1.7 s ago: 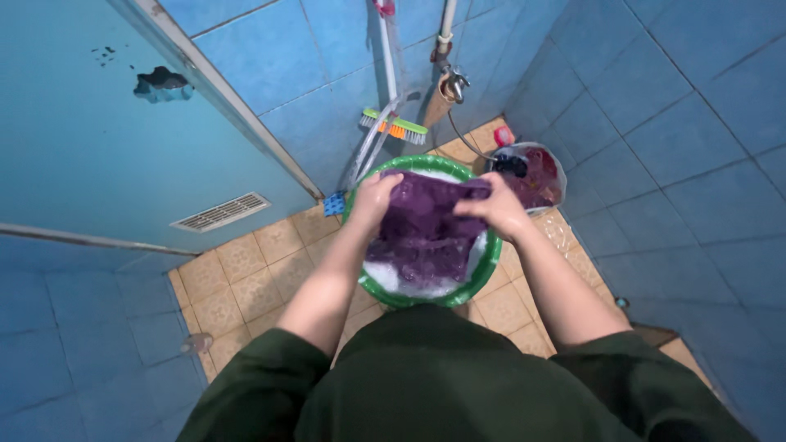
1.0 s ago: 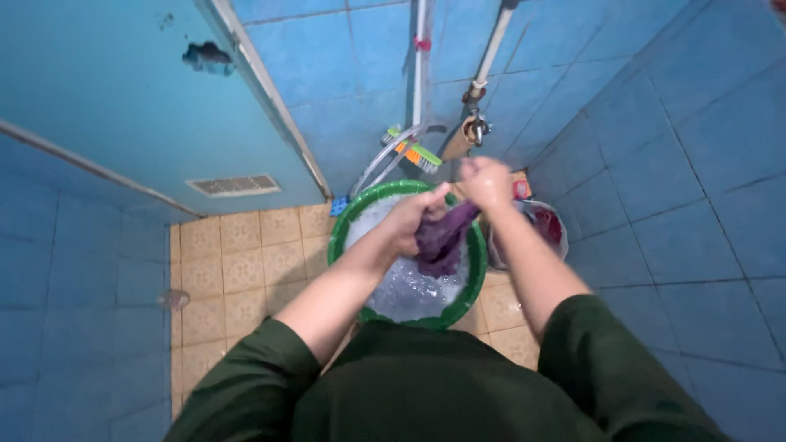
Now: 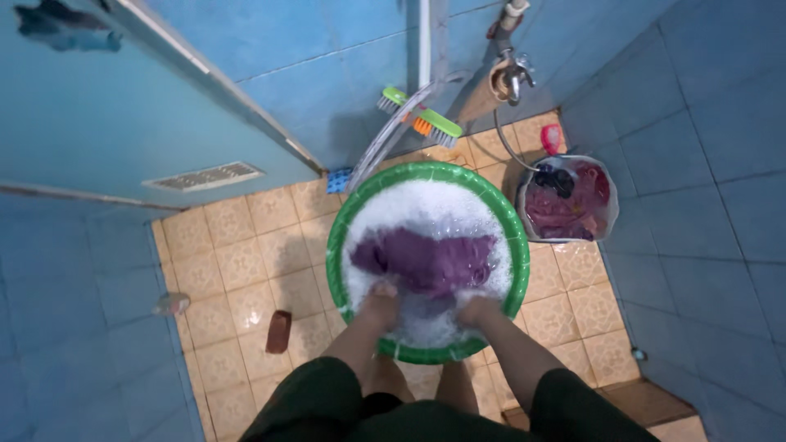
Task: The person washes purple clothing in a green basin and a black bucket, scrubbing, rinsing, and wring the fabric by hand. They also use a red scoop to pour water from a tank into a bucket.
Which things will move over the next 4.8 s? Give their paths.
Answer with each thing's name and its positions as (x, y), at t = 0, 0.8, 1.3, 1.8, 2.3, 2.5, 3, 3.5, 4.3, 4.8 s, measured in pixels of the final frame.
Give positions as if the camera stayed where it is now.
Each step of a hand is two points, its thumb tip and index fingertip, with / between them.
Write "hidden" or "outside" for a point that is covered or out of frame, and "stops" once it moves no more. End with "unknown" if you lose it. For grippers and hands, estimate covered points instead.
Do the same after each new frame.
purple garment: (426, 260) (481, 303) (460, 280) (447, 281) (432, 291) (432, 302) (436, 276) (466, 294) (533, 309) (527, 335)
left hand: (395, 312)/(396, 291) (511, 262)/(520, 280) (464, 297)/(479, 257) (342, 197)/(418, 193) (447, 286)/(449, 284) (425, 262)/(433, 256) (482, 200)/(500, 216) (503, 230)/(520, 276) (489, 239)/(507, 259) (595, 355)/(607, 338)
right hand: (456, 313)/(456, 298) (522, 285)/(510, 281) (503, 241)/(481, 229) (560, 265)/(554, 245) (504, 223)/(504, 246) (470, 317)/(519, 273) (424, 247)/(442, 250) (548, 234)/(545, 243) (651, 288)/(657, 292) (510, 271)/(488, 261)

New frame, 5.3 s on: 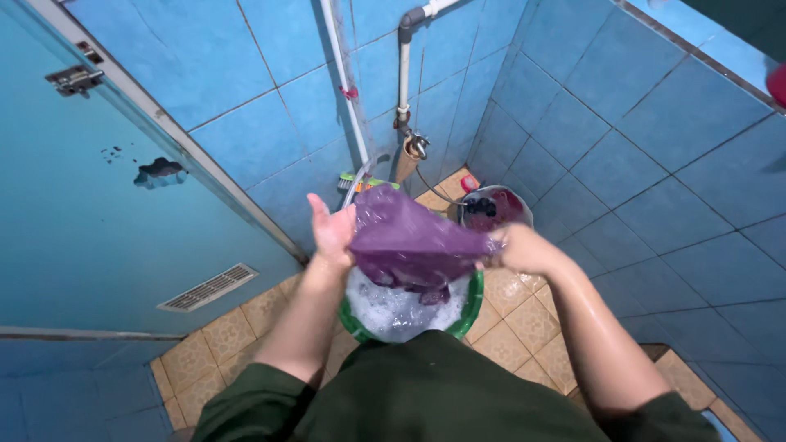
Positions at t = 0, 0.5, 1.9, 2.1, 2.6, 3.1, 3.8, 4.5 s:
purple garment: (414, 242) (408, 271) (444, 248) (455, 253) (461, 248) (434, 229) (465, 256) (450, 241)
left hand: (310, 190)/(380, 187) (402, 215)/(426, 229) (454, 189)/(470, 198) (442, 175)/(450, 185) (415, 215)/(411, 207) (416, 183)/(440, 187) (486, 185)/(505, 215) (431, 185)/(416, 170)
right hand: (482, 268)/(477, 257) (399, 202)/(410, 215) (439, 261)/(448, 231) (477, 227)/(483, 219) (478, 239)/(485, 222) (403, 227)/(415, 222) (516, 227)/(521, 233) (486, 217)/(482, 206)

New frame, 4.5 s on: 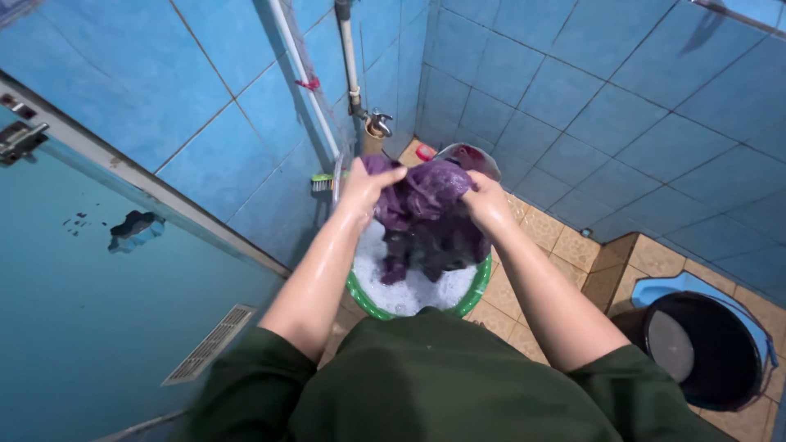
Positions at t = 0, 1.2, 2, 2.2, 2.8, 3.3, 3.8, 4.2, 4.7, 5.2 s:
purple garment: (430, 219) (431, 240) (424, 279) (435, 250) (449, 202) (425, 228) (456, 209) (455, 226) (454, 261) (470, 201)
left hand: (400, 168)/(382, 158) (390, 169)/(402, 174) (424, 196)/(439, 209) (434, 206)/(438, 211) (419, 229)/(417, 225) (443, 156)/(438, 157) (401, 165)/(427, 163) (417, 183)/(440, 176) (420, 222)/(434, 220) (466, 168)/(471, 166)
right hand: (459, 188)/(452, 179) (443, 244)/(454, 221) (398, 225)/(414, 234) (456, 172)/(463, 188) (540, 95)/(517, 124) (444, 266)/(446, 252) (506, 238)/(499, 200) (457, 211)/(440, 203) (435, 250)/(433, 237) (455, 240)/(457, 217)

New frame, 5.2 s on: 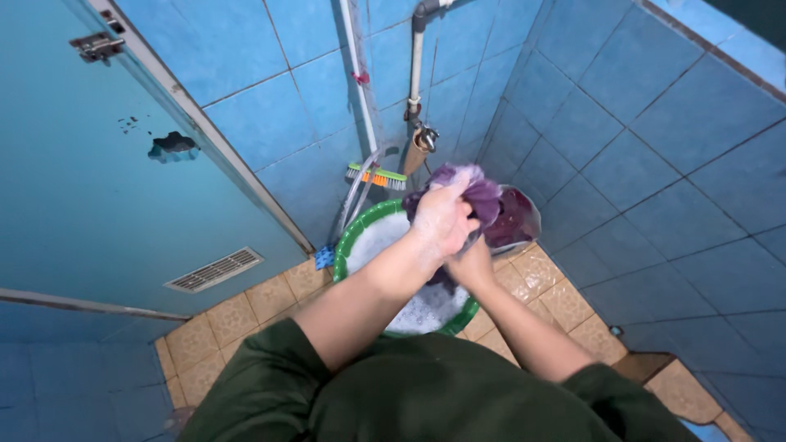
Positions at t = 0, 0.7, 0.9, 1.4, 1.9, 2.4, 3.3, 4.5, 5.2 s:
purple garment: (464, 211) (462, 220) (441, 256) (435, 266) (453, 254) (460, 232) (415, 238) (454, 212) (442, 235)
left hand: (465, 175)/(472, 176) (418, 236)/(420, 225) (414, 219)/(424, 214) (440, 256)/(426, 210) (421, 209)/(435, 225) (448, 197)/(470, 197) (426, 195)/(442, 204) (393, 194)/(405, 197) (441, 181)/(454, 181)
right hand: (443, 247)/(451, 225) (480, 141)/(467, 156) (462, 217)/(466, 194) (451, 233)/(452, 232) (488, 205)/(492, 200) (449, 214)/(425, 214) (409, 209)/(415, 205) (552, 144)/(542, 150) (441, 219)/(422, 211)

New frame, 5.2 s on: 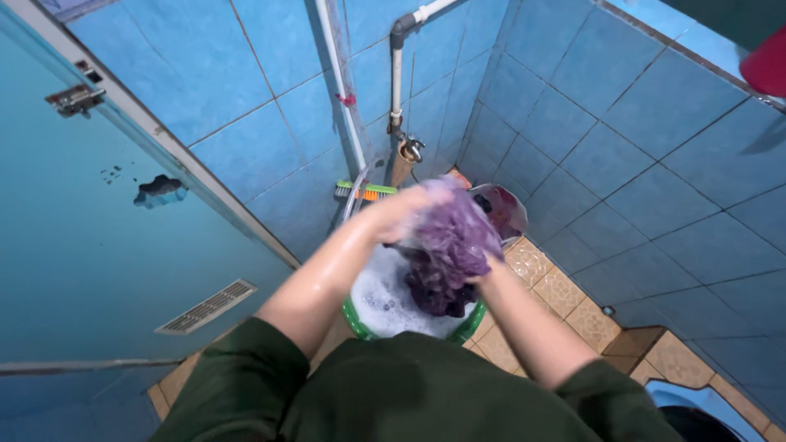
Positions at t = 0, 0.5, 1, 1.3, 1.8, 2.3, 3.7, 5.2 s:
purple garment: (452, 246) (421, 244) (427, 225) (420, 255) (432, 267) (412, 228) (425, 229) (447, 218)
left hand: (447, 192)/(457, 189) (396, 186)/(446, 195) (418, 170)/(447, 178) (402, 195)/(419, 196) (430, 255)/(433, 253) (404, 185)/(438, 193) (414, 170)/(451, 168) (441, 250)/(448, 247)
right hand: (448, 229)/(427, 223) (468, 222)/(461, 215) (452, 263)/(441, 233) (422, 227)/(416, 214) (457, 240)/(470, 205) (384, 240)/(392, 234) (445, 258)/(438, 232) (519, 153)/(504, 158)

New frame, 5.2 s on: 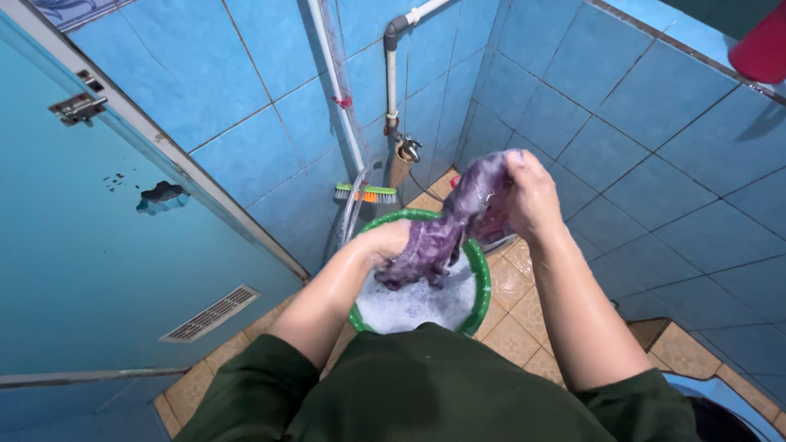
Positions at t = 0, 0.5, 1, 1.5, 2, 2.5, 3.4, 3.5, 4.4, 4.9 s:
purple garment: (447, 223) (430, 247) (425, 257) (417, 231) (440, 234) (435, 264) (420, 208) (415, 217) (425, 258) (446, 250)
left hand: (442, 255)/(449, 252) (396, 191)/(424, 196) (436, 203)/(452, 209) (387, 168)/(402, 175) (427, 197)/(452, 209) (436, 202)/(447, 214) (425, 162)/(448, 159) (409, 165)/(431, 163) (430, 194)/(453, 202) (397, 194)/(427, 195)
right hand: (516, 158)/(502, 163) (470, 203)/(458, 181) (416, 224)/(426, 231) (460, 261)/(469, 246) (404, 231)/(414, 227) (445, 193)/(448, 195) (464, 235)/(441, 251) (504, 203)/(459, 209) (416, 217)/(425, 212) (475, 197)/(464, 172)

